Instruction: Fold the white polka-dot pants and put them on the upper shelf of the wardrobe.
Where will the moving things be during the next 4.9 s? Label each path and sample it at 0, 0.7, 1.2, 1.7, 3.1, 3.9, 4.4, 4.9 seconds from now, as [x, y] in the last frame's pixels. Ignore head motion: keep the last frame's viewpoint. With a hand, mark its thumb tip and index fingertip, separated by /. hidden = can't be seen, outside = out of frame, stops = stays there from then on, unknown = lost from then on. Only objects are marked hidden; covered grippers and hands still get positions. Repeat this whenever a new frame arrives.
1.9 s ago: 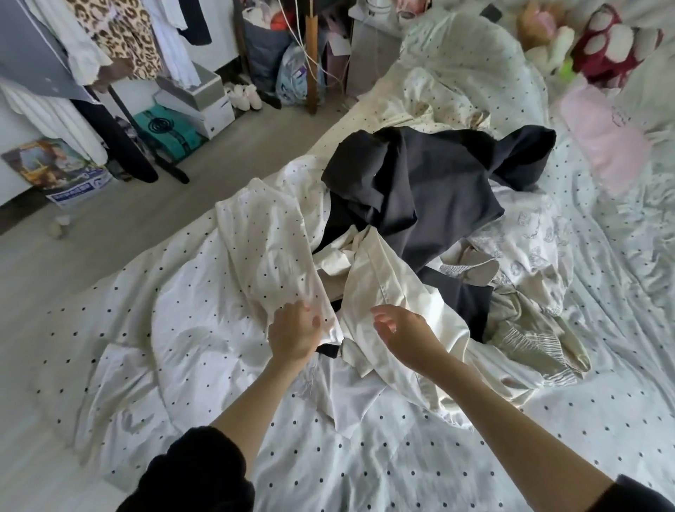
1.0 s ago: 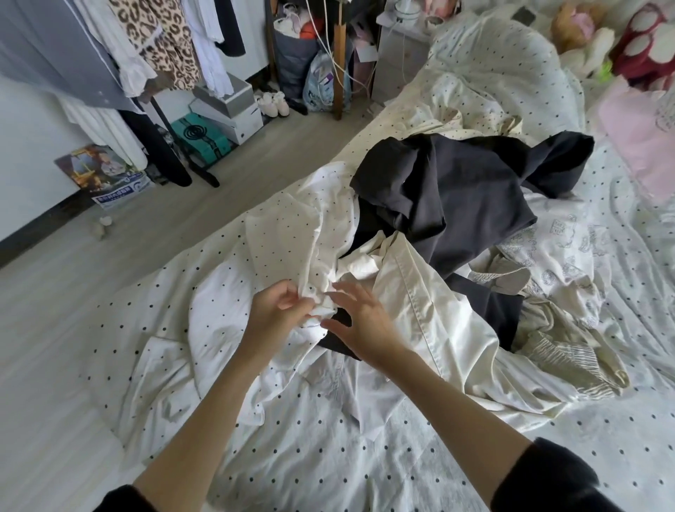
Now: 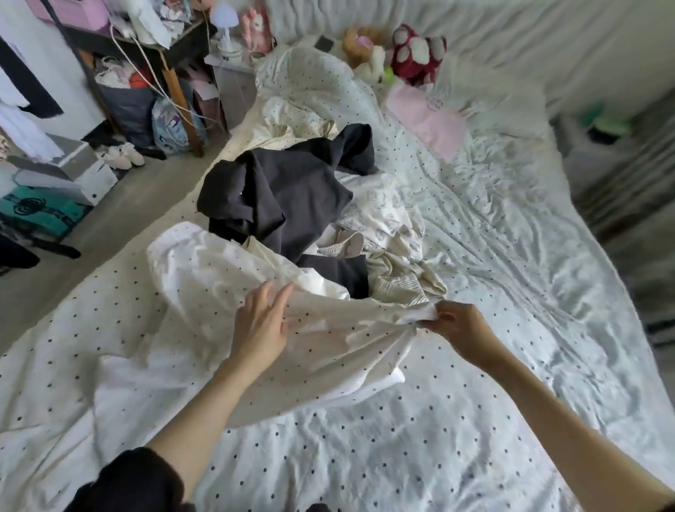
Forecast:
white polka-dot pants: [280, 354] [366, 365] [347, 370] [350, 353] [334, 335] [414, 440] outside outside
left hand: [281, 324]/[290, 290] [388, 296]/[387, 294] [308, 357]/[298, 334] [320, 312]/[309, 320] [245, 307]/[245, 313] [391, 329]/[395, 289] outside outside
right hand: [420, 326]/[435, 333] [416, 356]/[429, 297] [362, 348]/[374, 343] [391, 317]/[402, 309] [317, 358]/[322, 367] [552, 383]/[552, 384] outside outside

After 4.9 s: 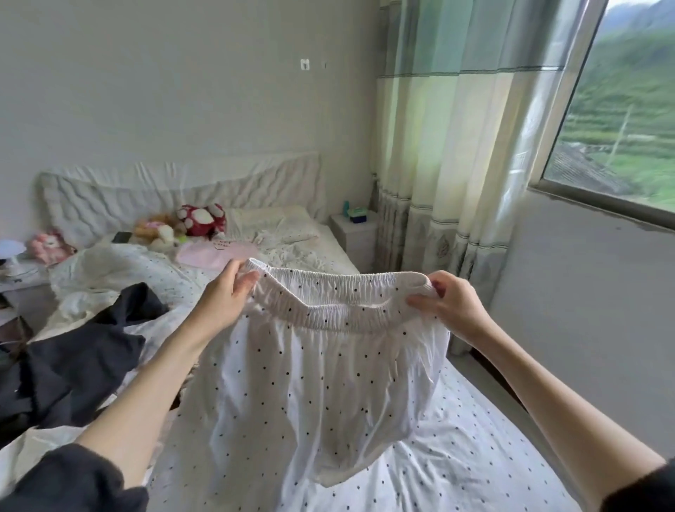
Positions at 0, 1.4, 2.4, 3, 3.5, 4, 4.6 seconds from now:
white polka-dot pants: [306, 391] [302, 340] [278, 377] [268, 380] [303, 401] [318, 399] [327, 405]
left hand: [258, 271]/[254, 264] [275, 243]/[273, 246] [284, 382]/[285, 390] [324, 487]/[322, 482] outside outside outside
right hand: [406, 298]/[418, 293] [350, 248]/[349, 255] [307, 376]/[309, 379] [323, 445]/[319, 466] [324, 494]/[325, 502] [416, 487]/[416, 502] outside

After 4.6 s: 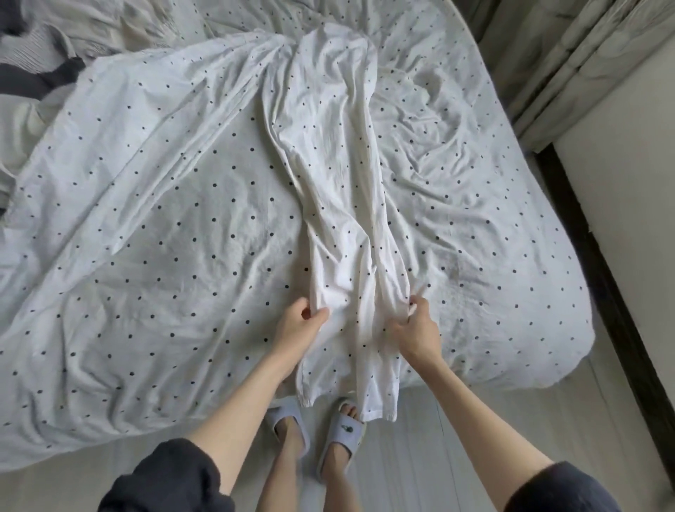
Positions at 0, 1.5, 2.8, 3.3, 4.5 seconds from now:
white polka-dot pants: [311, 153] [278, 206] [256, 142] [197, 133] [198, 189]
left hand: [326, 310]/[319, 319] [222, 430]/[207, 441] outside outside outside
right hand: [399, 323]/[410, 299] [366, 459]/[361, 470] [139, 248]/[139, 254] [72, 240]/[76, 248] [120, 362]/[129, 366]

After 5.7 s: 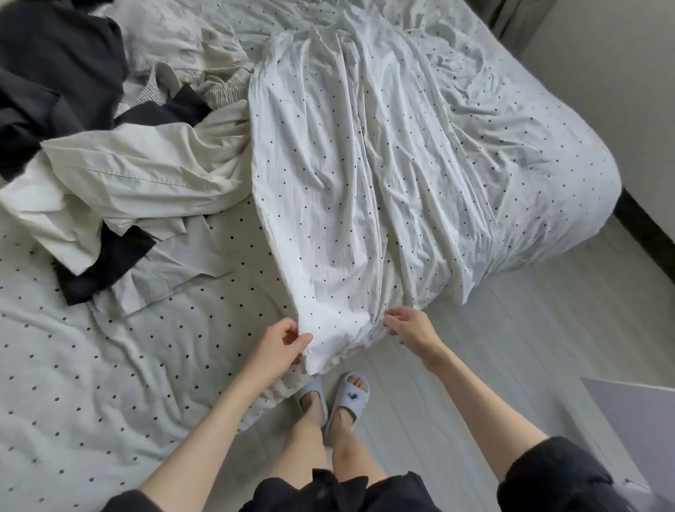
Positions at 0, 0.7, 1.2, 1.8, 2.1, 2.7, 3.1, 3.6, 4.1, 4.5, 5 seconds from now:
white polka-dot pants: [359, 174] [359, 169] [356, 170] [382, 160] [391, 162] [389, 170] [386, 169] [375, 146] [376, 115] [374, 135] [374, 137]
left hand: [308, 336]/[299, 344] [263, 209]/[258, 208] [287, 172]/[288, 172] [447, 134]/[451, 124] [463, 150]/[465, 138] [405, 117]/[404, 115] [341, 69]/[337, 68] [326, 33]/[315, 45] outside outside/[406, 2] [392, 39]/[388, 45]
right hand: [384, 316]/[382, 314] [286, 289]/[311, 272] [341, 269]/[339, 280] [490, 233]/[492, 240] [502, 239]/[509, 247] [479, 168]/[476, 173] [410, 76]/[405, 73] [367, 42]/[361, 54] [385, 5]/[375, 15] [404, 34]/[403, 45] [426, 52]/[432, 60]

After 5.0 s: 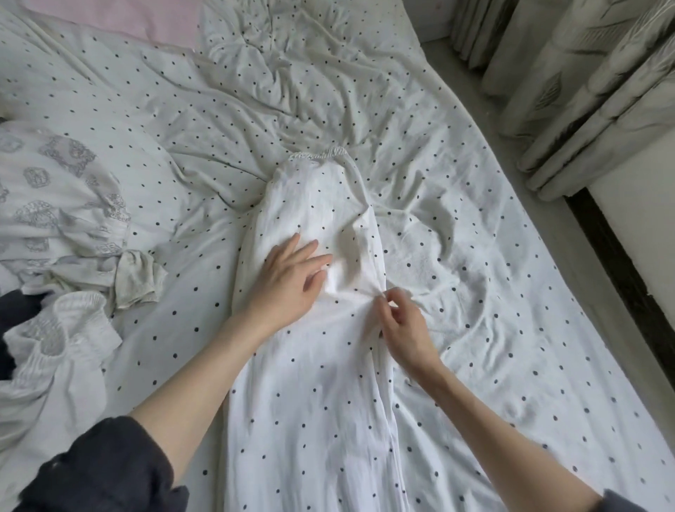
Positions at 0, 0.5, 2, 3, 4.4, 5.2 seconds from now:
white polka-dot pants: [311, 343] [316, 390] [319, 486] outside outside outside
left hand: [323, 268]/[329, 257] [307, 365]/[307, 332] outside outside outside outside
right hand: [377, 295]/[381, 315] [353, 382]/[368, 383] outside outside outside outside

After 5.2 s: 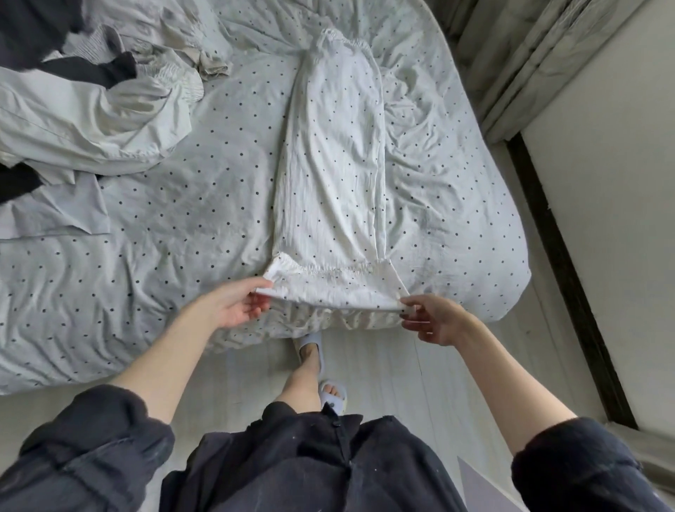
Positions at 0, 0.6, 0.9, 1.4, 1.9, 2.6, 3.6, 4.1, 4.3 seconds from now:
white polka-dot pants: [332, 185] [335, 150] [334, 160] [336, 156] [336, 160] [349, 140] [347, 148] [363, 172] [370, 136]
left hand: [274, 290]/[270, 291] [283, 215]/[271, 218] [290, 248]/[278, 251] [294, 242]/[291, 242] [286, 252]/[281, 253] [293, 144]/[297, 148] [310, 210]/[307, 211] [320, 211]/[319, 215] [318, 156]/[324, 153]
right hand: [398, 305]/[411, 311] [391, 229]/[393, 235] [380, 248]/[379, 258] [382, 251]/[385, 254] [386, 267]/[392, 265] [417, 169]/[409, 170] [388, 226]/[393, 225] [422, 241]/[436, 235] [431, 182]/[451, 179]

